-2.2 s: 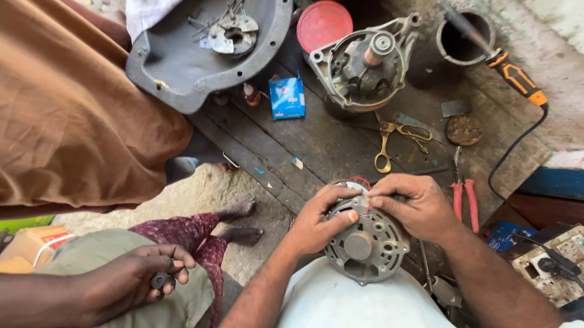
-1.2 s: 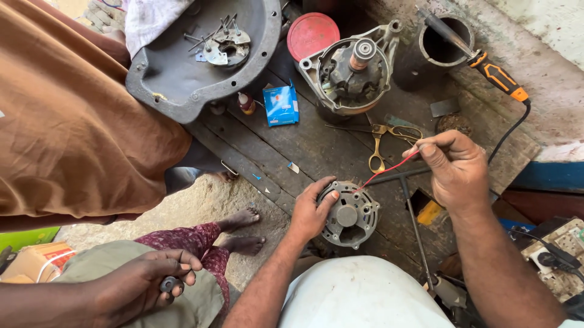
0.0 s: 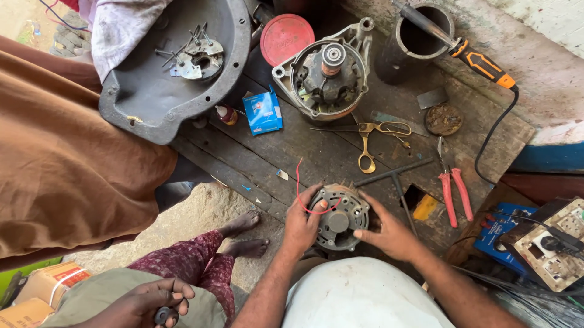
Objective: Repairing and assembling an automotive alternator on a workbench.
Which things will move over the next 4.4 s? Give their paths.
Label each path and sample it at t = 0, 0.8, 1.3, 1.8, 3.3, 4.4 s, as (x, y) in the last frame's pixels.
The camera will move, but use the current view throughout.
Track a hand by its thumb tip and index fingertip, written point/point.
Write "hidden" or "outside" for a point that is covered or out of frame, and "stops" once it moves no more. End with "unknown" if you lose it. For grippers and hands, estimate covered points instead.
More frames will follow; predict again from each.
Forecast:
left hand: (325, 202)/(319, 186) (330, 201)/(326, 184) (332, 197)/(328, 180) (330, 204)/(326, 185) (317, 199)/(319, 195) (312, 212)/(313, 201)
right hand: (355, 234)/(362, 192) (361, 237)/(367, 205) (359, 234)/(366, 203) (363, 235)/(365, 207) stops

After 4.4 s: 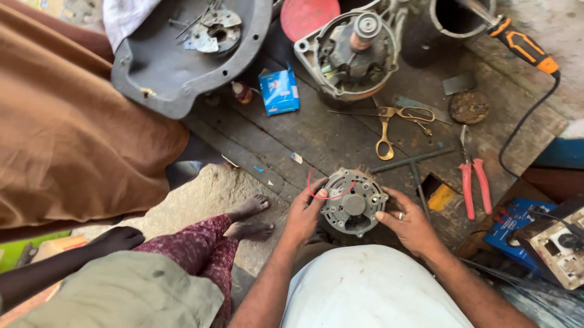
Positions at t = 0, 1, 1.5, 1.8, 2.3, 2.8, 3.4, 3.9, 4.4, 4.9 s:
grey alternator rear housing with stator and red wire: (352, 203) (351, 203) (349, 200) (349, 200) (347, 199) (347, 199) (349, 198) (350, 194) (351, 202) (400, 229)
left hand: (325, 192)/(326, 181) (326, 195)/(326, 182) (329, 195)/(322, 176) (328, 195)/(322, 178) (325, 192)/(321, 177) (325, 191)/(321, 176) (356, 212)/(323, 175) (353, 207)/(316, 172) (336, 225)/(331, 174) (375, 262)/(350, 196)
right hand: (377, 215)/(381, 190) (376, 215)/(380, 189) (371, 214)/(376, 185) (371, 215)/(377, 185) (369, 214)/(379, 181) (370, 201)/(370, 191) (371, 199)/(372, 191) (386, 184)/(370, 187) (406, 202)/(408, 186) (471, 217)/(397, 186)

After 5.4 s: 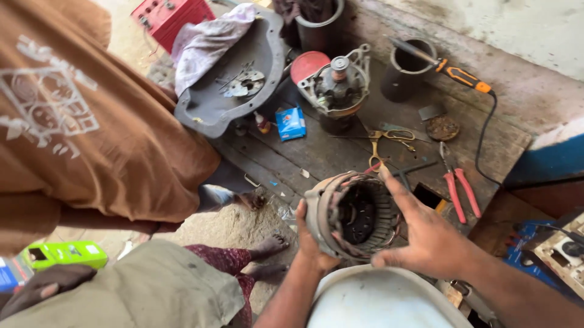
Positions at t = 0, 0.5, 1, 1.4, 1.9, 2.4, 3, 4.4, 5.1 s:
grey alternator rear housing with stator and red wire: (356, 216) (358, 235) (355, 231) (358, 227) (363, 221) (366, 220) (367, 224) (364, 229) (363, 234)
left hand: (299, 200)/(346, 191) (320, 211)/(366, 205) (320, 207)/(364, 204) (320, 207)/(366, 204) (323, 206)/(376, 209) (325, 208)/(378, 210) (317, 215)/(365, 203) (320, 210)/(366, 206) (322, 210)/(367, 208)
right hand: (374, 264)/(386, 167) (377, 280)/(382, 197) (376, 274)/(379, 194) (377, 270)/(381, 190) (379, 256)/(385, 184) (386, 255)/(386, 183) (397, 260)/(391, 183) (384, 270)/(385, 194) (384, 275)/(387, 200)

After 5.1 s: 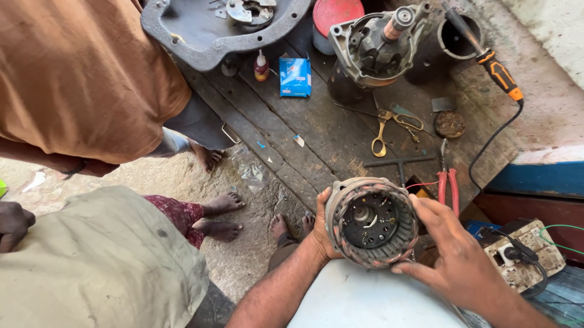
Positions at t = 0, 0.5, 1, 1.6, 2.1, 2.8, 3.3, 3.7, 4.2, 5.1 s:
grey alternator rear housing with stator and red wire: (371, 222) (371, 225) (385, 217) (388, 220) (383, 220) (369, 217) (366, 206) (363, 204) (355, 206) (367, 231)
left hand: (326, 186)/(374, 193) (327, 185)/(372, 190) (353, 212)/(380, 180) (349, 215)/(378, 180) (336, 212)/(378, 196) (318, 198)/(365, 188) (309, 183)/(362, 175) (311, 183)/(368, 179) (295, 194)/(342, 177) (361, 224)/(361, 186)
right hand: (393, 270)/(415, 194) (394, 278)/(416, 206) (403, 267)/(428, 177) (392, 275)/(428, 184) (383, 262)/(420, 182) (371, 263)/(401, 173) (390, 247)/(387, 170) (377, 260)/(385, 228) (391, 251)/(382, 195) (387, 239)/(374, 189)

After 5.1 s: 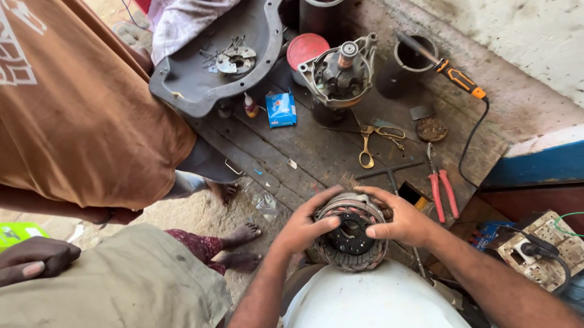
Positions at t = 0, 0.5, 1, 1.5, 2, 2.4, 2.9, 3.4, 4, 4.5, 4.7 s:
grey alternator rear housing with stator and red wire: (351, 231) (352, 234) (352, 235) (345, 231) (347, 229) (346, 229) (348, 229) (345, 233) (344, 234) (343, 224) (365, 222)
left hand: (339, 223)/(340, 190) (343, 209)/(345, 202) (344, 213)/(344, 203) (333, 207)/(336, 200) (325, 196)/(336, 208) (317, 196)/(330, 210) (320, 197)/(335, 201) (334, 257)/(328, 198) (334, 256)/(319, 202) (337, 234)/(310, 198) (318, 209)/(326, 202)
right hand: (370, 235)/(358, 191) (371, 216)/(348, 203) (382, 197)/(354, 201) (389, 197)/(354, 207) (366, 216)/(350, 209) (367, 213)/(351, 210) (367, 218)/(350, 207) (368, 233)/(355, 199) (364, 265)/(346, 200) (352, 227)/(355, 190) (377, 212)/(364, 184)

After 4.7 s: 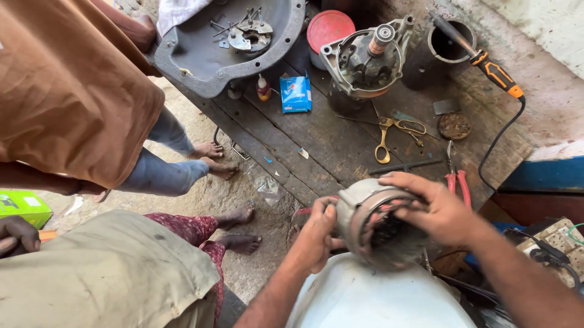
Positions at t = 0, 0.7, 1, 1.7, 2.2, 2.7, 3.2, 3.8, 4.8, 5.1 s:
grey alternator rear housing with stator and red wire: (381, 224) (361, 228) (361, 231) (358, 235) (361, 236) (360, 225) (346, 200) (351, 196) (357, 203) (358, 206)
left hand: (334, 208)/(340, 198) (310, 212)/(369, 196) (314, 214)/(370, 198) (305, 211)/(358, 204) (311, 220)/(369, 209) (319, 218)/(358, 201) (346, 209)/(327, 163) (369, 217)/(358, 169) (373, 228)/(360, 178) (373, 229)/(362, 180)
right hand: (396, 215)/(383, 184) (348, 281)/(377, 202) (348, 284)/(372, 208) (353, 295)/(366, 211) (355, 293)/(377, 214) (364, 282)/(379, 196) (350, 237)/(368, 173) (349, 227)/(373, 182) (376, 220)/(375, 212) (374, 219)/(372, 203)

